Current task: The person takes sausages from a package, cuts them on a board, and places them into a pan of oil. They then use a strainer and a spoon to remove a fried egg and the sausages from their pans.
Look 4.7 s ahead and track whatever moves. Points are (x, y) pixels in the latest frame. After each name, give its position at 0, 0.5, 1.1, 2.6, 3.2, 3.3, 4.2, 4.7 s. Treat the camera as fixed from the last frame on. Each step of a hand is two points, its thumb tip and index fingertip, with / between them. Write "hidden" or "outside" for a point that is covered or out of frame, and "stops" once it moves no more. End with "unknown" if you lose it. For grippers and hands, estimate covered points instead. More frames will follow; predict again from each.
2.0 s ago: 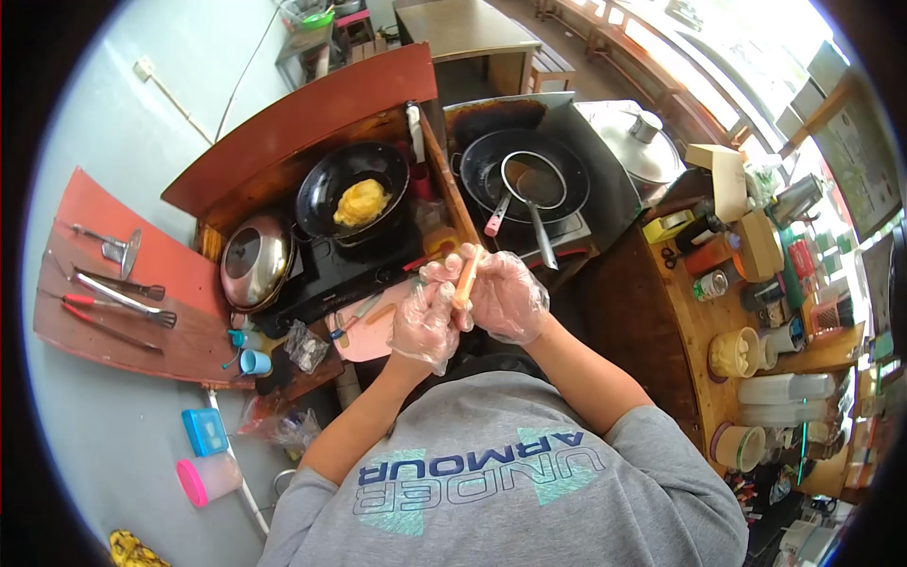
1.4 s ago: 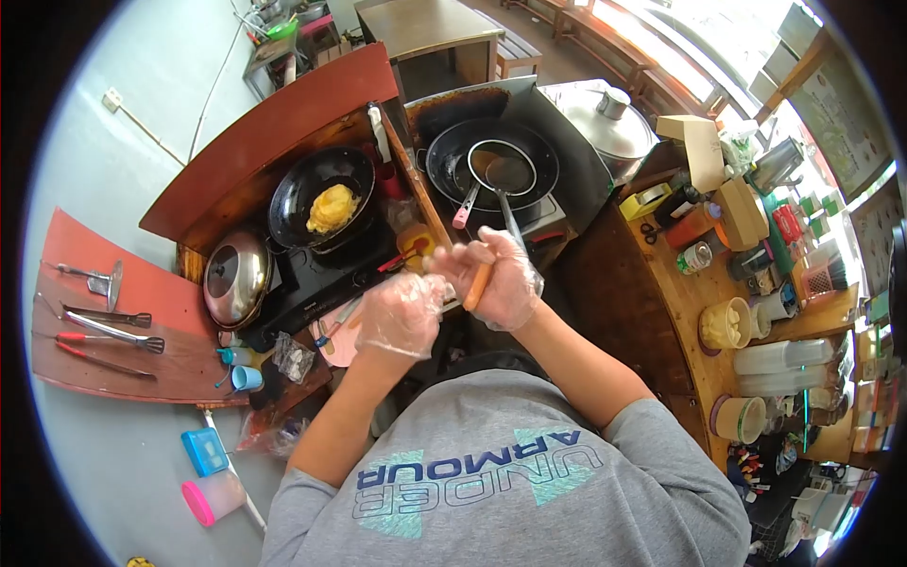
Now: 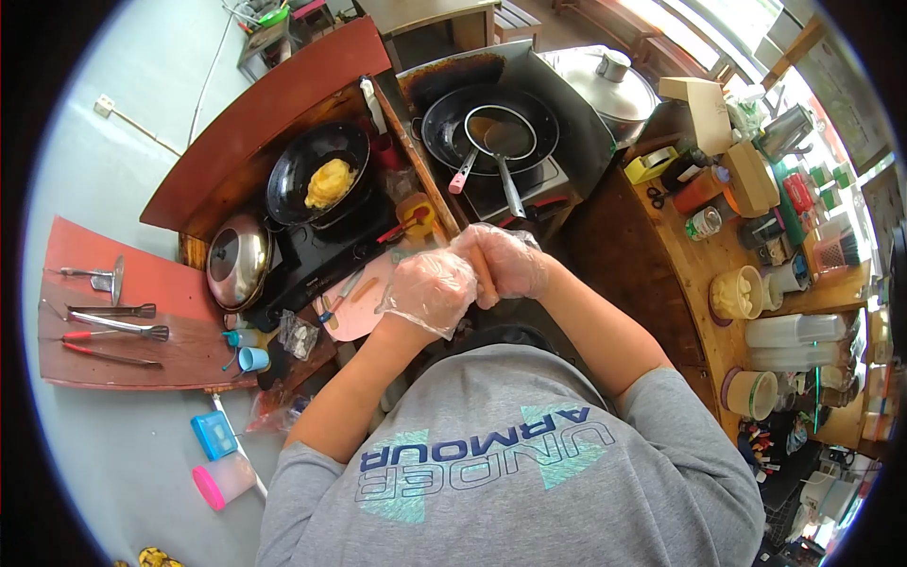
sausage: (483, 276) (478, 302) hidden hidden (390, 285) hidden hidden hidden
sausage: (364, 289) (364, 289) (364, 289) (364, 289) (345, 288) (343, 275) (333, 236) (343, 244)
clear plastic sausage wrapper: (468, 255) (415, 273) hidden hidden hidden hidden hidden hidden
clear plastic sausage wrapper: hidden hidden hidden hidden hidden (341, 275) (331, 236) (341, 244)
left hand: (466, 285)/(459, 282) (384, 266)/(376, 273) (369, 301)/(364, 306) (363, 293)/(362, 282) (345, 295)/(344, 287) (339, 286)/(338, 272) (318, 261)/(318, 251) (325, 266)/(325, 268)
right hand: (457, 239)/(462, 264) (451, 292)/(457, 327) (449, 292)/(452, 307) (416, 329)/(421, 322) (349, 276)/(349, 284) (344, 262)/(344, 268) (338, 213)/(342, 215) (342, 224)/(347, 228)

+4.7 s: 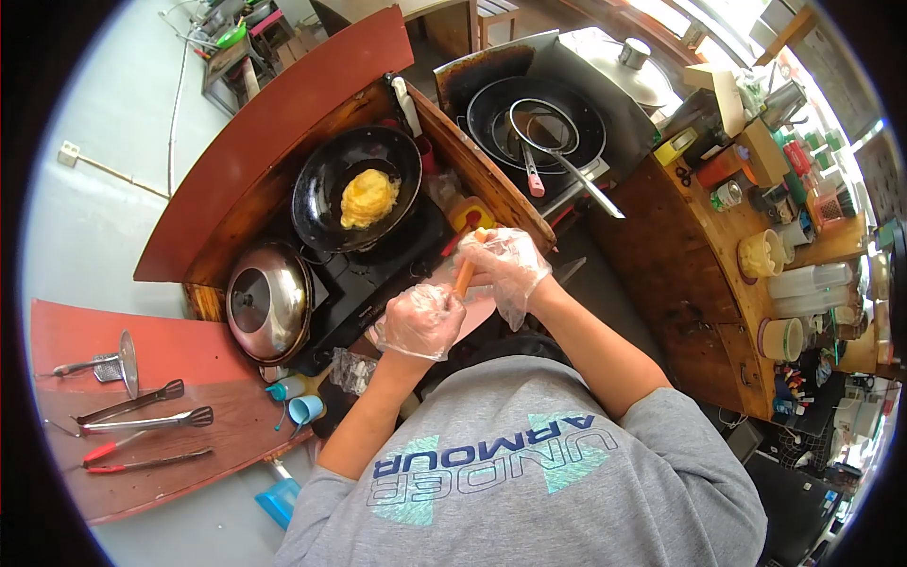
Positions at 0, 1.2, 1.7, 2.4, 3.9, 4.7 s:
knife with blue handle: (392, 330) (392, 330) (392, 330) (392, 330) (440, 329) (440, 328)
sausage: (466, 271) (525, 297) (568, 313) hidden hidden (442, 313)
clear plastic sausage wrapper: (466, 271) hidden (531, 303) hidden hidden hidden
left hand: (449, 300)/(451, 302) (516, 303)/(512, 302) (503, 303)/(504, 298) (522, 333)/(520, 331) (430, 351)/(426, 341) (439, 343)/(431, 316)
right hand: (466, 247)/(465, 251) (503, 254)/(506, 278) (549, 306)/(562, 333) (620, 296)/(625, 313) (453, 320)/(451, 315) (445, 313)/(451, 321)

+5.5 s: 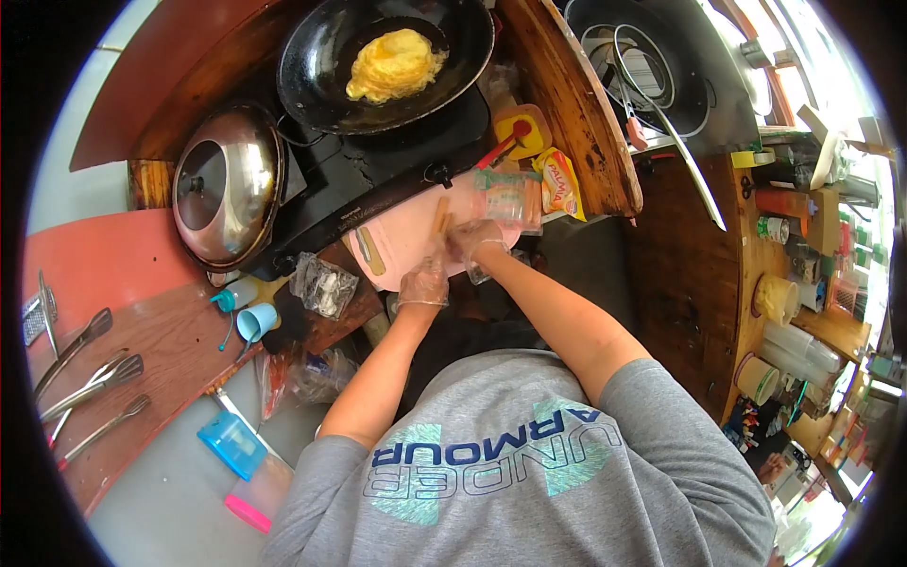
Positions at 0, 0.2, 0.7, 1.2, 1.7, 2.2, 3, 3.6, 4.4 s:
knife with blue handle: (437, 247) (437, 246) (438, 248) (438, 236) (435, 233) (437, 233) (438, 234) (418, 246) hidden
left hand: (437, 271)/(441, 244) (435, 271)/(439, 242) (434, 271)/(439, 238) (429, 269)/(432, 238) (430, 254)/(431, 221) (431, 252)/(434, 227) (433, 254)/(436, 222) (410, 272)/(414, 247) (443, 222)/(441, 186)
right hand: (445, 231)/(452, 243) (445, 228)/(453, 243) (450, 231)/(448, 243) (457, 239)/(460, 241) (443, 207)/(457, 237) (444, 208)/(457, 237) (443, 216)/(454, 228) (444, 218)/(451, 223) (517, 248)/(502, 258)

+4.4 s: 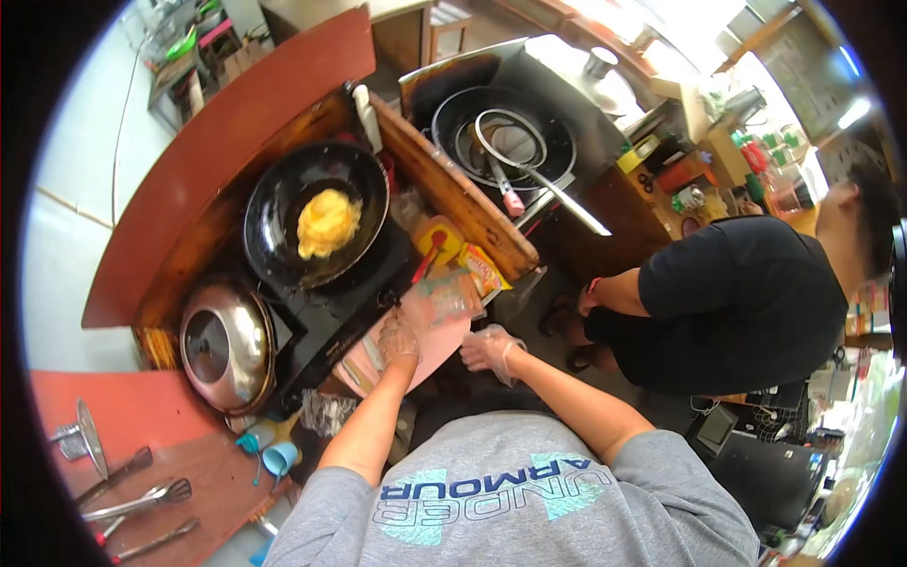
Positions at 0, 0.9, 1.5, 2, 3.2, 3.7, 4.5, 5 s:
wire mesh strainer: (519, 152) (519, 152) (519, 152) (520, 136) (549, 101) (533, 105) stops
metal spoon with pink handle: (503, 184) (503, 184) (503, 184) (502, 158) (345, 176) (279, 275) (308, 237) (278, 258)
fried egg: (327, 223) (327, 223) (327, 223) (327, 223) (327, 223) (333, 218) (346, 196) (380, 202)
sausage: hidden (427, 236) (479, 155) stops
sausage: hidden (434, 239) (485, 158) (493, 152) stops
left hand: (405, 334)/(394, 306) (454, 247)/(454, 223) (500, 144)/(486, 140) (519, 176)/(513, 178) (321, 252)/(308, 258) (247, 320)/(246, 322) (293, 290)/(290, 294) (252, 306)/(253, 309)
right hand: (466, 331)/(460, 344) (537, 313)/(526, 324) (594, 257)/(573, 270) (579, 182)/(579, 189) (605, 195)/(610, 199) (587, 209)/(591, 212) (610, 201)/(620, 211) (615, 193)/(626, 200)

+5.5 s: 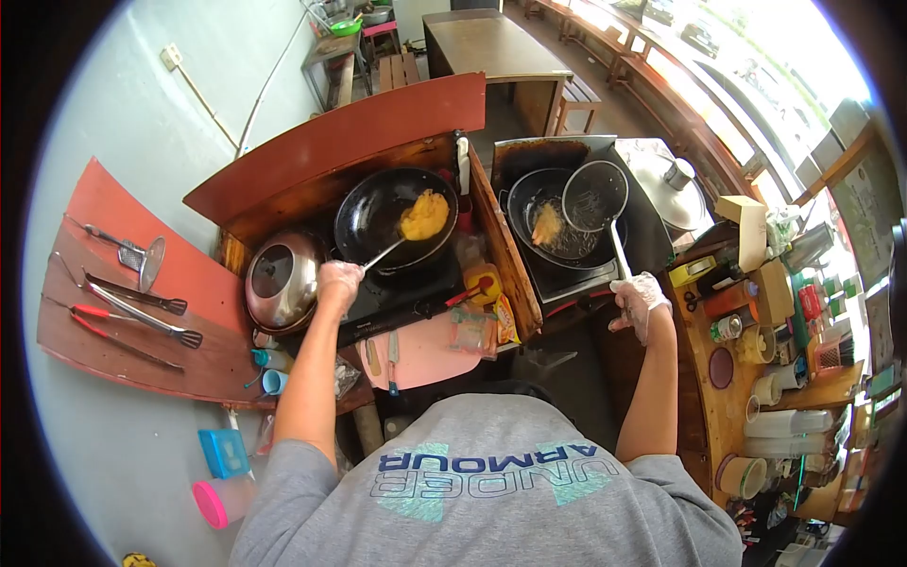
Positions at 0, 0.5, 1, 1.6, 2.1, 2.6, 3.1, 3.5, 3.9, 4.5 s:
wire mesh strainer: (598, 201) (609, 215) (615, 195) (564, 172) (430, 183) (413, 204) (402, 185) (390, 172) (366, 149) (355, 147)
metal spoon with pink handle: (388, 249) (395, 254) (390, 255) (382, 262) (333, 224) (357, 194) (395, 221) (400, 215) (395, 196) (397, 200)
fried egg: (424, 215) (427, 219) (426, 221) (413, 223) (370, 175) (406, 199) (396, 184) (387, 168) (360, 147) (356, 144)
left hand: (362, 271)/(359, 274) (369, 288)/(366, 281) (367, 293)/(365, 284) (353, 293)/(355, 289) (304, 257)/(304, 258) (326, 232)/(326, 231) (372, 277)/(373, 273) (401, 272)/(407, 276) (406, 247)/(413, 250) (408, 245)/(415, 243)
right hand: (615, 284)/(624, 289) (617, 300)/(623, 308) (622, 291)/(628, 298) (583, 275)/(593, 286) (476, 255)/(482, 268) (459, 278)/(458, 284) (455, 279)/(468, 288) (487, 290)/(482, 270) (477, 268)/(469, 253) (449, 290)/(451, 274)

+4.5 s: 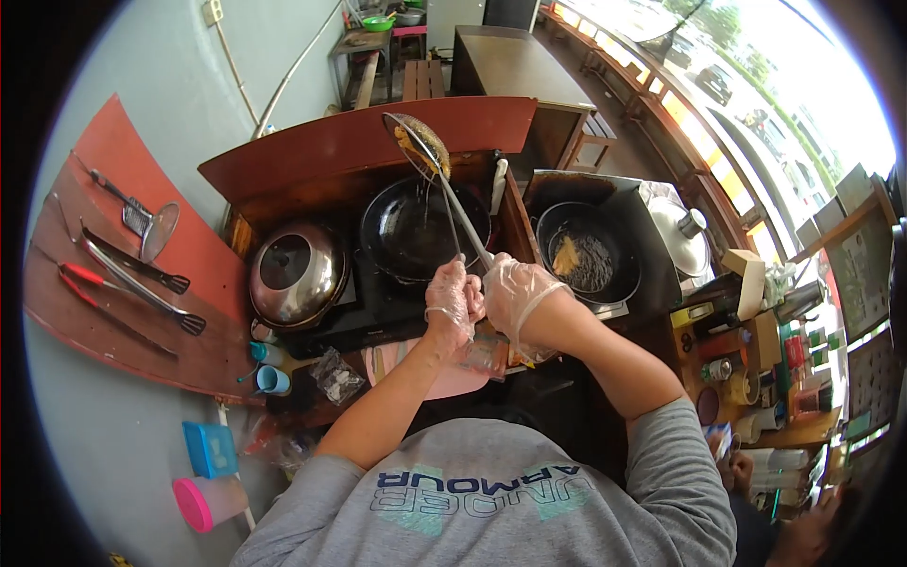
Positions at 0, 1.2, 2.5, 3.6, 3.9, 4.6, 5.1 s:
wire mesh strainer: (421, 150) (440, 175) (452, 186) (454, 186) (447, 176) (434, 182) (419, 165)
metal spoon with pink handle: (449, 213) (444, 233) (452, 246) (452, 248) (448, 238) (443, 239) (433, 230)
fried egg: (421, 147) (442, 169) (453, 180) (452, 180) (446, 169) (436, 176) (422, 157)
left hand: (458, 261)/(463, 260) (443, 285)/(455, 284) (446, 292)/(459, 291) (445, 291)/(458, 293) (440, 284)/(454, 286) (435, 288)/(448, 289) (433, 279)/(448, 284)
right hand: (512, 315)/(515, 299) (464, 353)/(465, 323) (467, 361)/(466, 333) (474, 369)/(471, 327) (462, 368)/(464, 325) stops

